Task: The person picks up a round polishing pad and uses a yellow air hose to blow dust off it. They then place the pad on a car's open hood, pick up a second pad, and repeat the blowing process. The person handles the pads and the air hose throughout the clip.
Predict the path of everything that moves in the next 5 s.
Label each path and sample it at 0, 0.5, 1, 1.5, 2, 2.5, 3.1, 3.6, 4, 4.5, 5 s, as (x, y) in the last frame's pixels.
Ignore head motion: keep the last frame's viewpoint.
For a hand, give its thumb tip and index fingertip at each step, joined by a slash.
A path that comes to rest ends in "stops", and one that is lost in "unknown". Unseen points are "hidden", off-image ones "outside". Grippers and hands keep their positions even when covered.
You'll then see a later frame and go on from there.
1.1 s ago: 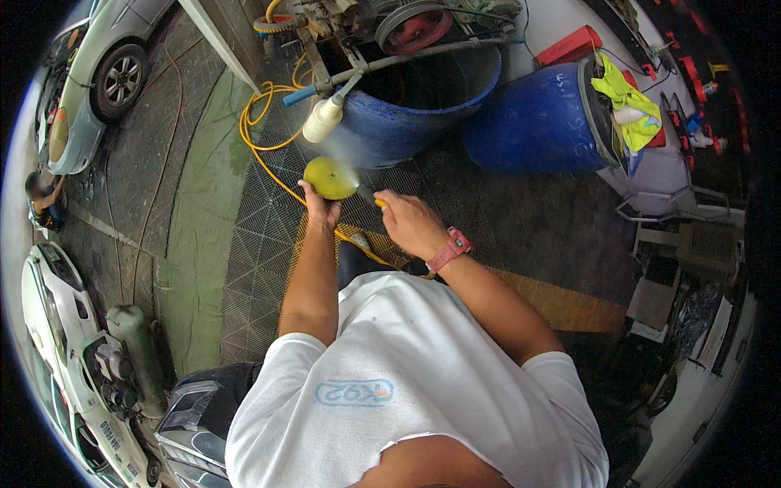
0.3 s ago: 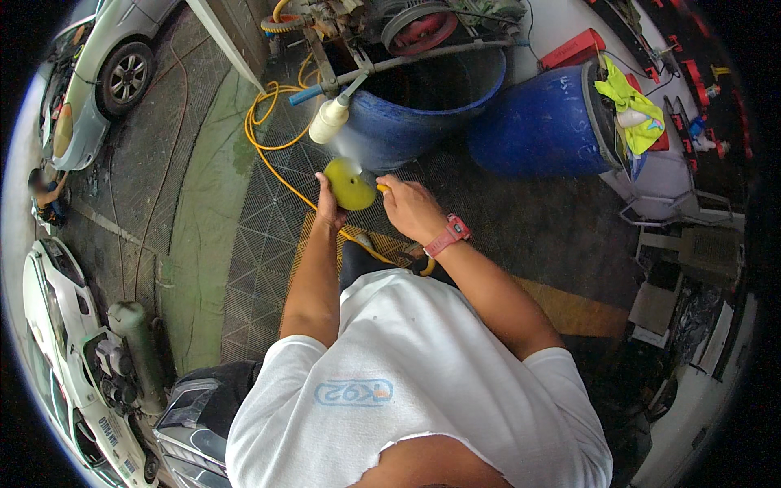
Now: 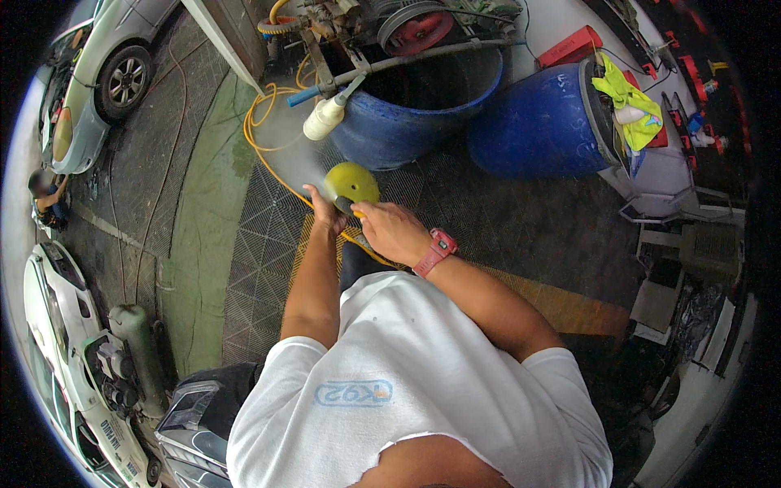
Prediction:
round yellow polishing pad: (351, 185) (344, 186) (350, 190) (327, 182) (328, 186) (349, 198) (363, 205) (355, 225) (374, 235) (390, 245) (415, 266)
yellow hose with spray nozzle: (358, 212) (383, 194) (363, 203) (387, 199) (374, 206) (366, 179) (338, 188) (332, 209) (351, 217) (360, 231) (380, 251)
left hand: (303, 183)/(347, 177) (311, 175)/(337, 171) (310, 179)/(348, 176) (308, 176)/(325, 171) (310, 177)/(329, 175) (356, 194)/(378, 192) (350, 198)/(365, 197) (347, 214)/(357, 219) (366, 222)/(370, 230) (380, 235)/(387, 238) (411, 242)/(414, 242)
right hand: (367, 219)/(360, 207) (387, 201)/(383, 190) (371, 210)/(365, 199) (391, 208)/(385, 196) (382, 210)/(376, 199) (374, 185)/(373, 173) (460, 224)/(462, 204) (562, 276)/(562, 272) (639, 189)/(637, 183) (673, 99)/(670, 96) (651, 65)/(649, 69)

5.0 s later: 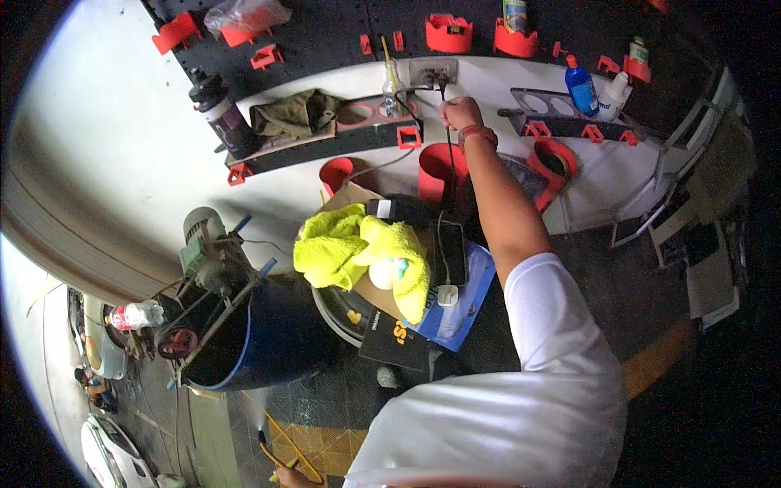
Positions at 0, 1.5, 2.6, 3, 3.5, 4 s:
round yellow polishing pad: (284, 470) (258, 448) (303, 423) (301, 427) (302, 448) (306, 487)
yellow hose with spray nozzle: (272, 457) (226, 438) (302, 408) (314, 404) (339, 369) (348, 354)
black power cord with plug: (444, 105) (496, 304) hidden hidden hidden hidden
left hand: (275, 455)/(285, 453) (241, 434)/(250, 438) (297, 424)/(310, 419) (306, 428)/(304, 424) (292, 455)/(297, 447) outside/(305, 485)
right hand: (441, 104)/(444, 113) (509, 298)/(503, 297) (332, 430)/(331, 419) (312, 431)/(316, 423) (333, 391)/(336, 378) (438, 384)/(446, 372)

